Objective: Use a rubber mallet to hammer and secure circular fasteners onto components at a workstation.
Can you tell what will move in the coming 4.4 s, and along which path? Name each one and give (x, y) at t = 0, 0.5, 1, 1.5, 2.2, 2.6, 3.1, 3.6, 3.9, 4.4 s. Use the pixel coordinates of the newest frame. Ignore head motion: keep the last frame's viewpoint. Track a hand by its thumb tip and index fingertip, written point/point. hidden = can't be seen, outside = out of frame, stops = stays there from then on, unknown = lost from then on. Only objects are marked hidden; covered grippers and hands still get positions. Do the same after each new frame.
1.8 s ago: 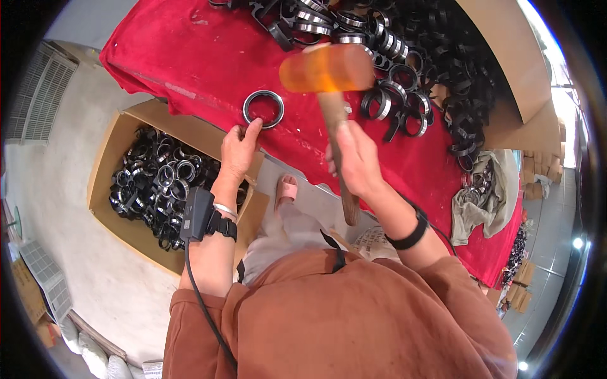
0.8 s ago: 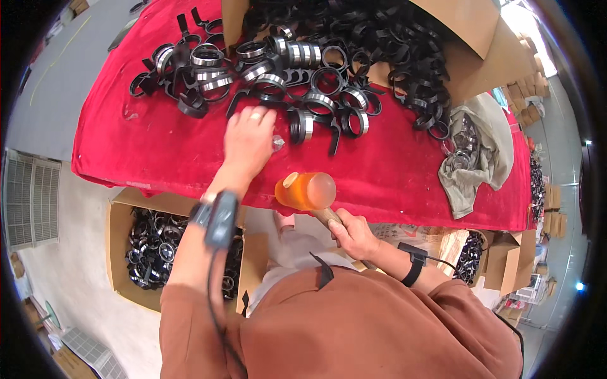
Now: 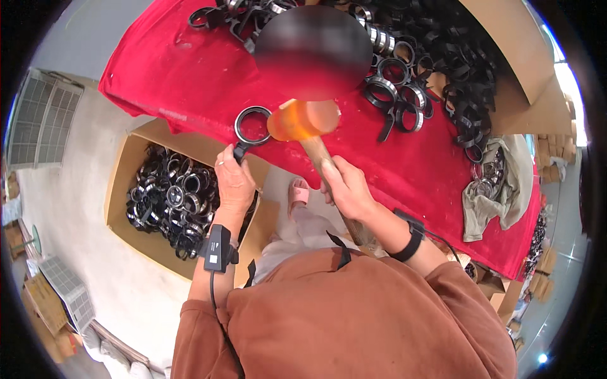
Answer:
orange rubber mallet with wooden handle: (311, 137) (352, 108) (288, 44) (275, 34) (262, 101) (303, 146) (302, 149) (272, 93) (237, 104) (272, 64)
left hand: (243, 162)/(231, 145) (245, 136)/(249, 155) (249, 136)/(251, 154) (248, 137)/(252, 152) (244, 137)/(250, 145) (250, 136)/(255, 145) (245, 136)/(245, 146) stops
right hand: (323, 165)/(325, 177) (342, 163)/(336, 158) (286, 108)/(299, 107) (288, 83)/(297, 87) (284, 130)/(292, 123) (313, 179)/(321, 174) (320, 181)/(327, 177) (290, 140)/(298, 136) (262, 132)/(277, 133) (287, 106)/(292, 121)

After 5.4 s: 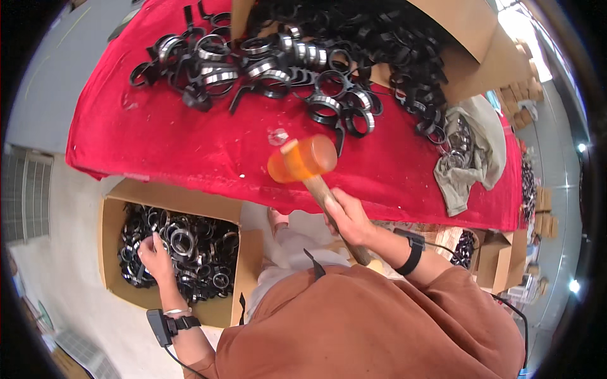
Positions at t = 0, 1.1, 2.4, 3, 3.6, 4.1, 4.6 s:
orange rubber mallet with wooden handle: (311, 175) (286, 174) (240, 148) (256, 132) (274, 187) (330, 199) (336, 204)
black clamp with steel ring: (323, 109) (223, 178) (224, 169) (221, 172) (223, 166) hidden hidden
left hand: (155, 234)/(156, 240) (215, 196)/(219, 207) (212, 178)/(223, 189) (212, 181)/(220, 192) (212, 180)/(221, 188) (174, 210)/(170, 209) (303, 125)/(304, 115)
right hand: (326, 201)/(329, 211) (309, 201)/(306, 205) (258, 172)/(256, 168) (275, 174)/(267, 166) (293, 211)/(288, 195) (345, 225)/(341, 212) (352, 227)/(351, 220)

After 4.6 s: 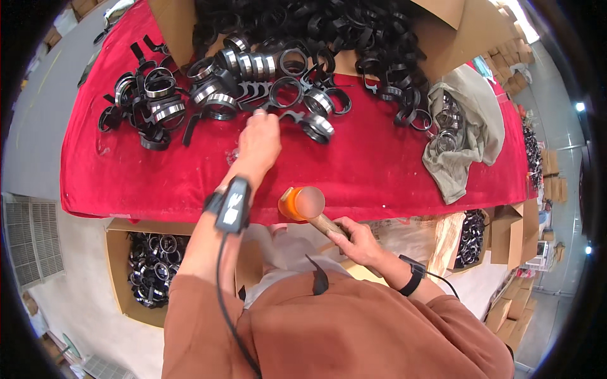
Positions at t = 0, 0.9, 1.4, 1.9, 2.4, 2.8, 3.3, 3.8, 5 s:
orange rubber mallet with wooden handle: (311, 212) (240, 203) (236, 195) (144, 167) (163, 165) (162, 151) (226, 184) (225, 223) (178, 177)
black clamp with steel ring: (318, 128) (206, 204) (182, 206) (184, 205) (190, 203) (186, 208) (188, 197) stops
left hand: (267, 135)/(265, 125) (210, 225)/(205, 228) (184, 211)/(192, 224) (187, 209)/(193, 220) (185, 211)/(195, 215) (183, 213)/(195, 215) (186, 208)/(191, 209) stops
right hand: (330, 236)/(331, 226) (262, 233)/(262, 220) (251, 242)/(242, 214) (180, 218)/(170, 186) (197, 202)/(184, 171) (198, 199)/(188, 164) (238, 224)/(231, 192) (248, 239)/(235, 213) (203, 200)/(200, 178)

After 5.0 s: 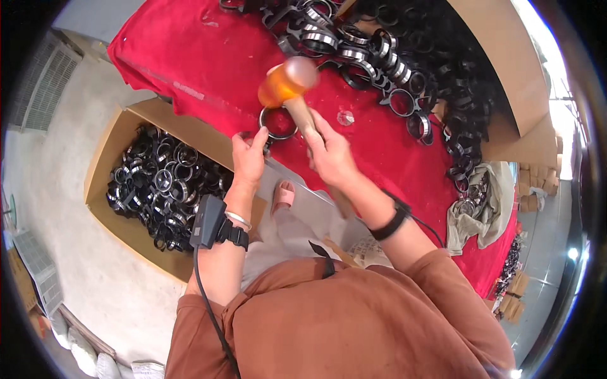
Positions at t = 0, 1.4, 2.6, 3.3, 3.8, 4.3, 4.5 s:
orange rubber mallet with wooden handle: (293, 97) (361, 154) (376, 82) (378, 80) (359, 89) (348, 86) (350, 87)
black clamp with steel ring: (278, 121) (172, 189) hidden hidden hidden hidden hidden
black clamp with steel ring: (358, 73) (288, 126) (385, 106) (387, 105) (345, 105) (325, 97) (329, 99)
left hand: (262, 127)/(258, 132) (279, 153)/(275, 142) (173, 183)/(181, 185) (105, 182)/(111, 180) (65, 247)/(69, 216) unknown
right hand: (308, 132)/(310, 113) (357, 186)/(356, 181) (389, 132)/(383, 120) (387, 130)/(385, 120) (355, 124)/(353, 120) (338, 114)/(339, 115) (333, 115)/(335, 116)

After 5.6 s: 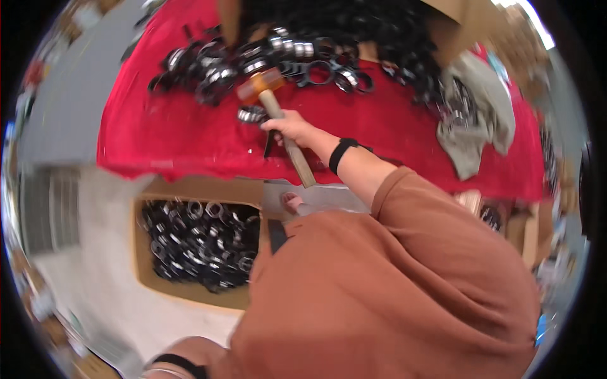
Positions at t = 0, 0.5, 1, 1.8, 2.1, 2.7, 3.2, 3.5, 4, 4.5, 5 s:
orange rubber mallet with wooden handle: (267, 98) (258, 100) (260, 101) (276, 123) (276, 132) (233, 109) (231, 128) (214, 110) (285, 127) (278, 167) (219, 140)
black clamp with steel ring: (251, 116) (244, 118) (245, 119) (235, 149) (239, 152) stops
left hand: outside/(178, 377) (157, 371)/(180, 324) unknown
right hand: (263, 128)/(266, 123) (255, 130)/(257, 128) (254, 134)/(259, 130) (280, 154)/(286, 152) (296, 166)/(294, 144) (260, 153)/(250, 115) (258, 149)/(247, 125) (250, 140)/(240, 115) (301, 167)/(295, 135) (304, 186)/(292, 163) (246, 157)/(239, 137)

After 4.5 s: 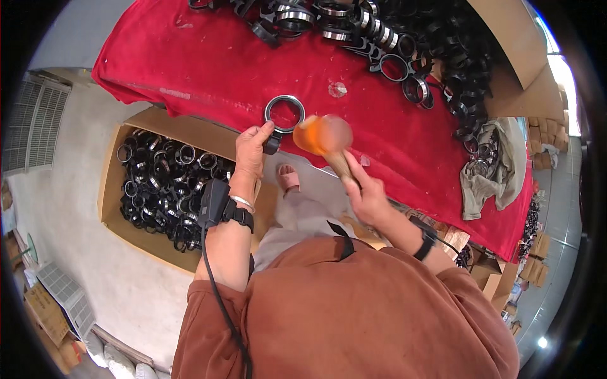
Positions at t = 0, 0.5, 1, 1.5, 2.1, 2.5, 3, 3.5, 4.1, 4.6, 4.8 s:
orange rubber mallet with wooden handle: (329, 148) (277, 88) (298, 109) (439, 123) (407, 98) (378, 67) (360, 106) (342, 56) (279, 76) (326, 95) (353, 75)
black clamp with steel ring: (285, 114) (284, 114) (276, 126) hidden hidden hidden hidden hidden hidden hidden hidden
black clamp with steel ring: (394, 67) (394, 67) (394, 67) (394, 67) (367, 76) (302, 83) (274, 112) (275, 112) (282, 113) (281, 112) (276, 113)
left hand: (271, 123)/(271, 134) (268, 120)/(269, 132) (261, 132)/(262, 141) (238, 124)/(235, 114) (327, 86)/(329, 76) (288, 119)/(275, 114) (259, 138)/(268, 148) (264, 118)/(269, 138) (269, 116)/(270, 131) (264, 116)/(267, 129) (261, 119)/(263, 134)
right hand: (350, 180)/(348, 150) (304, 122)/(301, 95) (325, 149)/(325, 123) (433, 150)/(436, 138) (400, 113)/(401, 108) (368, 91)/(377, 82) (371, 154)/(376, 118) (356, 126)/(364, 75) (310, 122)/(308, 86) (337, 131)/(336, 110) (364, 124)/(364, 94)

